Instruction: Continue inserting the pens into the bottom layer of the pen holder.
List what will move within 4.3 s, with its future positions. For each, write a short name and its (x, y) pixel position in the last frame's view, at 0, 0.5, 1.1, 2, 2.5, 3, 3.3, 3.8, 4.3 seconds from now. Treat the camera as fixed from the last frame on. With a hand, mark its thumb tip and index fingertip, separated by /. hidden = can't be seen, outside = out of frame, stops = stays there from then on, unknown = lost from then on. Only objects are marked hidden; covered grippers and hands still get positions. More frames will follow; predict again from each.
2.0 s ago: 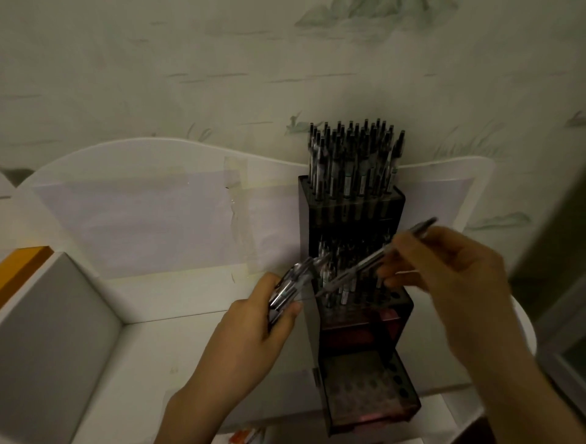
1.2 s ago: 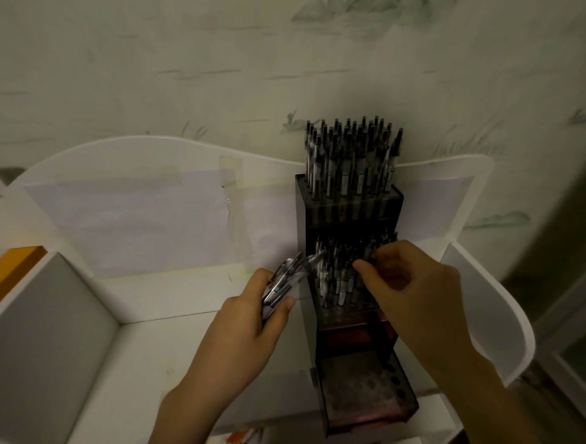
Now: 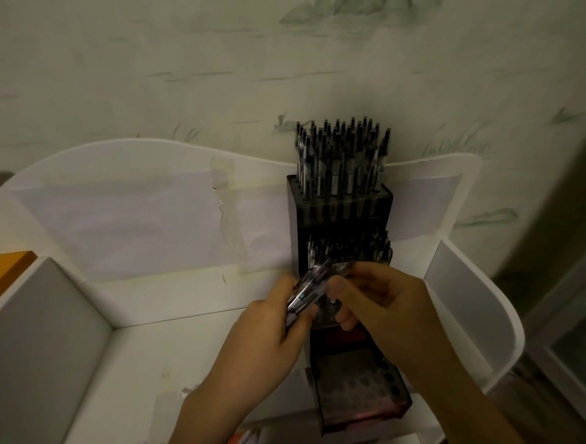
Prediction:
first bunch of clear black pens: (307, 290) (312, 298) (309, 288) (311, 285) (314, 286) (313, 288) (316, 287) (326, 300) (324, 310)
clear black gel pen: (320, 285) (365, 281) (385, 266) (364, 278) (369, 275) (366, 278) (365, 280) hidden hidden
clear black gel pen: hidden hidden hidden hidden hidden hidden hidden (338, 288) (392, 260)
left hand: (316, 307)/(309, 304) (325, 315)/(320, 308) (320, 305)/(313, 302) (321, 301)/(314, 301) (326, 303)/(317, 302) (325, 305)/(319, 304) (328, 302)/(322, 303) (347, 310)/(347, 298) (345, 315)/(339, 321)
right hand: (336, 283)/(332, 272) (391, 261)/(384, 266) (388, 248)/(397, 247) (355, 270)/(367, 265) (368, 270)/(378, 257) (363, 266)/(366, 261) (361, 270)/(368, 259) (343, 287)/(341, 277) (421, 244)/(416, 242)

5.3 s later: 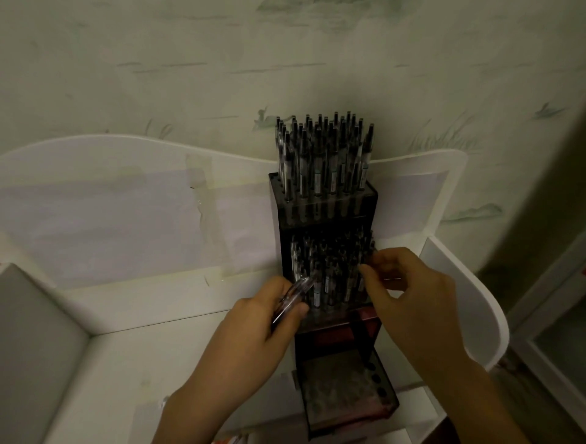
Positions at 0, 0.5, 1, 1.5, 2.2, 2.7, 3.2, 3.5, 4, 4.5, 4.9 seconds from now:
first bunch of clear black pens: (291, 299) (295, 303) (315, 314) (310, 317) hidden hidden hidden hidden hidden hidden hidden
clear black gel pen: hidden hidden (327, 298) (380, 281) (389, 267) (376, 274) stops
clear black gel pen: hidden hidden hidden hidden hidden hidden hidden (301, 314) (298, 328) (312, 358) (329, 354)
left hand: (307, 305)/(297, 314) (311, 310)/(302, 316) (335, 314)/(340, 317) (335, 319)/(322, 330) (308, 306)/(296, 318) (304, 305)/(293, 319) (307, 308)/(298, 323) (323, 312)/(317, 320) (313, 324)/(310, 329) (310, 343)/(311, 312) (272, 344)/(275, 320)
right hand: (362, 267)/(367, 258) (362, 276)/(370, 262) (326, 302)/(325, 293) (403, 266)/(398, 269) (389, 254)/(395, 255) (373, 271)/(377, 273) (374, 299)/(381, 286) (278, 373)/(282, 370) (263, 372)/(269, 373) (306, 361)/(300, 359) (321, 361)/(323, 358)

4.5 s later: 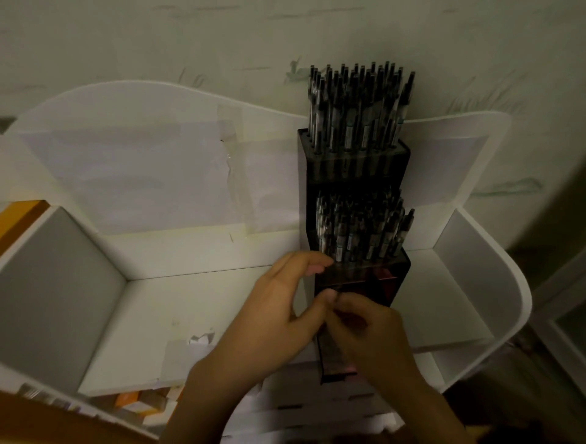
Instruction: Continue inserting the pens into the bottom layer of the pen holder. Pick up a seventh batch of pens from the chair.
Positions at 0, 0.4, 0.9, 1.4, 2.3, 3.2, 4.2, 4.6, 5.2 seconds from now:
clear black gel pen: (331, 307) (347, 307) (332, 309) (325, 313) hidden hidden hidden hidden hidden
left hand: (332, 288)/(335, 260) (296, 288)/(299, 267) (283, 293)/(286, 276) (278, 297)/(282, 279) (191, 334)/(178, 288) outside outside outside outside
right hand: (325, 309)/(320, 307) (339, 313)/(340, 310) (326, 315)/(327, 309) (319, 318)/(327, 314) (196, 319)/(186, 277) outside outside outside outside

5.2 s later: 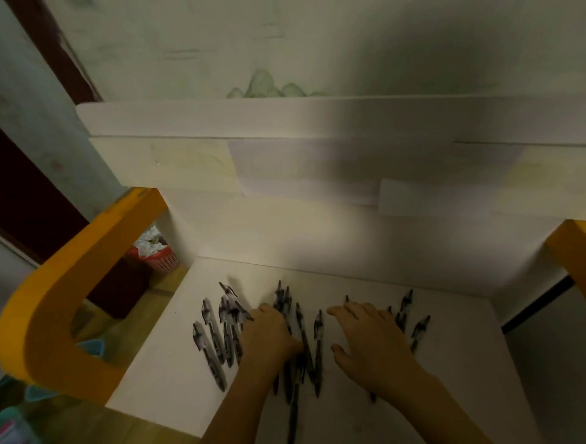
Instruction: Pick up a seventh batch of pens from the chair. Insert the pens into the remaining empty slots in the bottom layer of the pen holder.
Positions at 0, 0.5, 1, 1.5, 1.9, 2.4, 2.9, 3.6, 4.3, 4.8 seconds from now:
second bunch of clear black pens: (277, 316) (283, 316) (280, 313) (310, 266) (490, 274) hidden hidden hidden hidden hidden
left hand: (303, 343)/(270, 315) (290, 336)/(274, 315) (285, 324)/(277, 318) (318, 277)/(317, 273) (485, 292)/(472, 279) unknown
right hand: (330, 339)/(326, 301) (335, 339)/(331, 302) (337, 338)/(333, 304) (368, 317)/(370, 280) (529, 369)/(559, 310) unknown

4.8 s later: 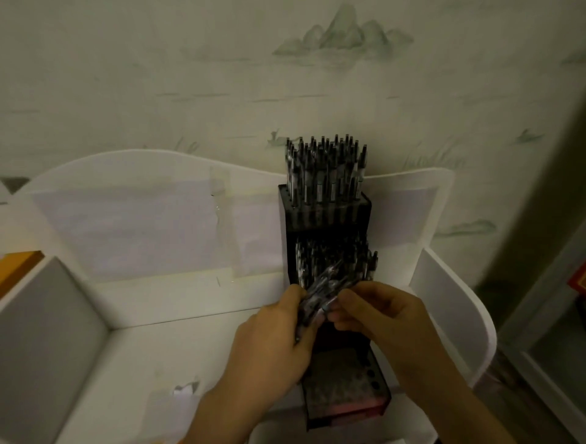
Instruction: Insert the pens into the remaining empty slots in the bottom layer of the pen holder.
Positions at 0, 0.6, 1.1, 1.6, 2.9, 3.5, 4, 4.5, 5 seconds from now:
second bunch of clear black pens: (317, 298) (282, 319) (257, 305) (253, 320) (271, 339) (304, 343) (313, 329) (275, 317) (266, 321)
clear black gel pen: (330, 303) (376, 290) (345, 281) (336, 346) (317, 351) hidden hidden (319, 352) (319, 352)
clear black gel pen: hidden hidden hidden hidden hidden (311, 357) (342, 335) (364, 326) (346, 337)
left hand: (322, 315)/(313, 306) (294, 326)/(284, 326) (270, 316)/(259, 317) (267, 333)/(258, 333) (285, 355)/(278, 353) (320, 362)/(316, 353) (328, 345)/(329, 336) (289, 331)/(279, 341) (280, 333)/(269, 346)
right hand: (345, 298)/(336, 292) (405, 270)/(399, 273) (349, 269)/(350, 265) (332, 339)/(332, 334) (319, 343)/(324, 331) (309, 360)/(308, 349) (354, 327)/(350, 317) (372, 321)/(371, 304) (350, 334)/(350, 314)

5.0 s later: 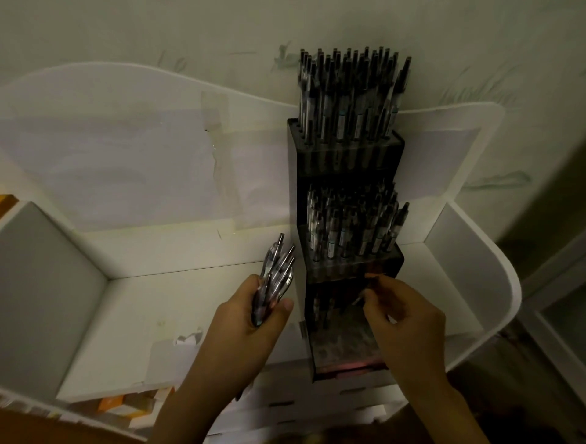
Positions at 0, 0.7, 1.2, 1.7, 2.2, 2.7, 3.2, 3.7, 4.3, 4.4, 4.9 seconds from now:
second bunch of clear black pens: (273, 279) (289, 282) (296, 282) (323, 283) (336, 286) (307, 272) (304, 269) (306, 273) (310, 277) (312, 278) (337, 290)
clear black gel pen: (361, 297) (342, 306) (340, 310) (340, 310) (341, 310) (342, 310) (342, 310) (342, 310) (342, 310) (342, 310) hidden
clear black gel pen: hidden hidden hidden hidden (350, 289) (420, 272) (378, 296) (357, 305) (352, 310) (352, 311) hidden
left hand: (289, 293)/(276, 306) (301, 296)/(295, 300) (307, 298)/(300, 304) (336, 300)/(332, 303) (357, 305)/(346, 299) (321, 284)/(312, 294) (316, 285)/(305, 295) (319, 288)/(308, 295) (323, 291)/(312, 296) (323, 294)/(312, 297) (359, 308)/(347, 303)
right hand: (366, 295)/(368, 274) (346, 303)/(347, 286) (343, 305)/(344, 294) (348, 294)/(345, 272) (354, 289)/(351, 278) (440, 262)/(444, 259) (376, 290)/(381, 286) (357, 298)/(362, 296) (350, 296)/(355, 296) (348, 298)/(355, 292) (356, 295)/(358, 281)

